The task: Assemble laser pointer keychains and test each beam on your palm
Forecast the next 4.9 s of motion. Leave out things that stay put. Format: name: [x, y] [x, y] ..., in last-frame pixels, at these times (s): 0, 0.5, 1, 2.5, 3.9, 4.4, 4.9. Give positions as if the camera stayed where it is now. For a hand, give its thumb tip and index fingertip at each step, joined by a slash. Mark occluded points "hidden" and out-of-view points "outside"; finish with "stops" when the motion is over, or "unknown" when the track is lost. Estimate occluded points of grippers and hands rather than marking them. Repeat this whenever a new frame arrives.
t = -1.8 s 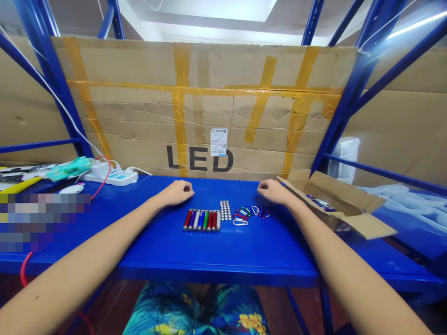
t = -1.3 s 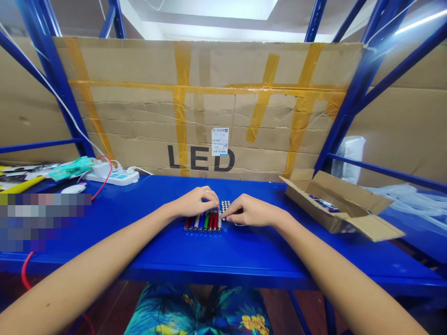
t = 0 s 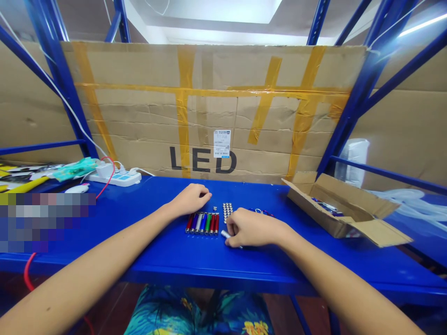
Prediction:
silver laser pointer: [228, 236] [246, 195] [245, 196] [245, 191] [240, 197] stops
button cell battery: [224, 204] [224, 204] [224, 203] [211, 197] [237, 197] [238, 197] hidden
button cell battery: [228, 204] [228, 204] [227, 203] [214, 199] hidden hidden hidden
button cell battery: [230, 204] [230, 204] [230, 203] [218, 199] stops
left hand: [211, 194]/[207, 202] [227, 200]/[233, 201] [225, 203]/[231, 206] [209, 200]/[209, 201] [237, 199]/[239, 197] [238, 201]/[240, 198] [238, 203]/[239, 202]
right hand: [230, 244]/[237, 242] [249, 197]/[254, 200] [247, 198]/[252, 202] [248, 196]/[245, 196] [239, 201]/[233, 198] [241, 200]/[234, 198] [243, 200]/[236, 199]

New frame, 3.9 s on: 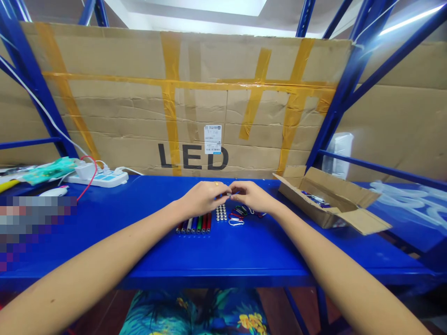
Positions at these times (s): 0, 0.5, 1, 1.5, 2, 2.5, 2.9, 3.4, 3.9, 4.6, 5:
small silver end cap: [207, 206] [207, 206] [207, 206] [207, 206] [207, 206] [207, 206] [207, 206] [207, 206] [208, 205] [209, 204] [214, 188]
button cell battery: hidden hidden hidden [208, 196] [206, 192] [229, 192] hidden hidden hidden hidden hidden
button cell battery: [210, 197] [210, 197] [210, 197] [210, 197] [210, 197] [210, 197] [210, 197] [209, 197] [228, 190] hidden hidden
left hand: [228, 196]/[231, 194] [230, 198]/[232, 195] [230, 200]/[231, 199] [207, 193]/[211, 195] [207, 193]/[207, 195] [227, 193]/[232, 193] [208, 194]/[212, 194] [209, 197]/[208, 198] [227, 191]/[227, 193] [208, 203]/[209, 205] [217, 192]/[217, 193]

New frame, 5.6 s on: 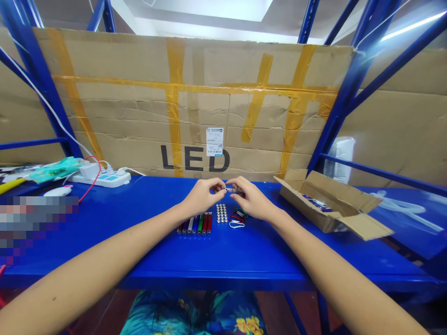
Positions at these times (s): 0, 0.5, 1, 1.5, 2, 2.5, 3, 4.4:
silver laser pointer: [230, 190] [229, 193] [229, 194] [229, 197] [210, 167] [197, 176] [223, 193] [224, 191]
silver carabiner clip: [237, 224] [237, 224] [237, 224] [237, 224] [237, 224] [234, 226] [233, 196] [229, 193]
left hand: [226, 192]/[227, 192] [226, 194]/[226, 196] [226, 196]/[227, 198] [228, 199]/[228, 200] [203, 167]/[199, 169] [202, 166]/[201, 167] [232, 196]/[232, 200] [222, 194]/[226, 189]
right hand: [234, 194]/[226, 187] [231, 193]/[229, 197] [232, 195]/[230, 199] [232, 196]/[231, 203] [237, 215]/[240, 219] [242, 225]/[240, 227] [233, 195]/[235, 197] [232, 195]/[229, 198]

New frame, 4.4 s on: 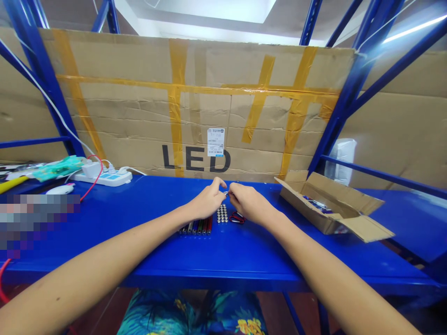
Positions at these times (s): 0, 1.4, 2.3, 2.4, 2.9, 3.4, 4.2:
silver laser pointer: [225, 191] [229, 188] [235, 187] [234, 187] [236, 186] stops
left hand: [222, 194]/[226, 189] [227, 184]/[221, 184] [200, 161]/[219, 171] [200, 161]/[219, 172] [202, 161]/[220, 174] stops
right hand: [232, 195]/[230, 199] [232, 190]/[230, 189] [238, 184]/[240, 191] [237, 184]/[240, 192] [239, 184]/[243, 192] stops

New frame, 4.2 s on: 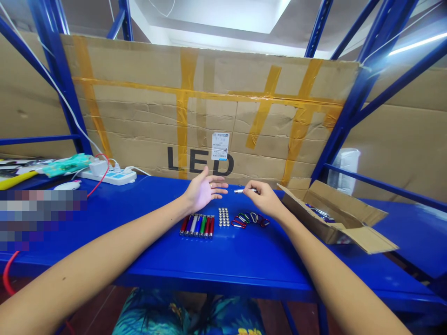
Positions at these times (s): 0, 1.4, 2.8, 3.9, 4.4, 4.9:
silver laser pointer: [241, 191] [246, 190] [223, 205] stops
left hand: [208, 166]/[224, 179] [209, 166]/[225, 180] [218, 204]/[220, 205] stops
right hand: [244, 189]/[247, 195] [249, 188]/[253, 195] [231, 202]/[226, 203] [233, 205]/[229, 204] [233, 206]/[229, 207] [234, 204]/[228, 204]

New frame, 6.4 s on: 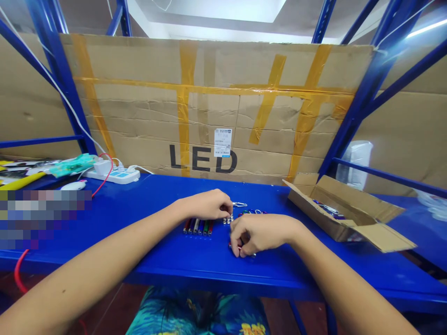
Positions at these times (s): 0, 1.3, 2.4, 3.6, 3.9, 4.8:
red laser pointer: [231, 247] [248, 200] [241, 196] stops
button cell battery: hidden [227, 226] [238, 194] hidden hidden hidden
left hand: [227, 214]/[230, 218] [222, 233]/[224, 230] [236, 195]/[241, 193] [227, 222]/[228, 227] [227, 221]/[228, 225] [228, 214]/[232, 220]
right hand: [245, 257]/[238, 261] [250, 208]/[246, 206] [239, 201]/[239, 202] [243, 204]/[238, 202] stops

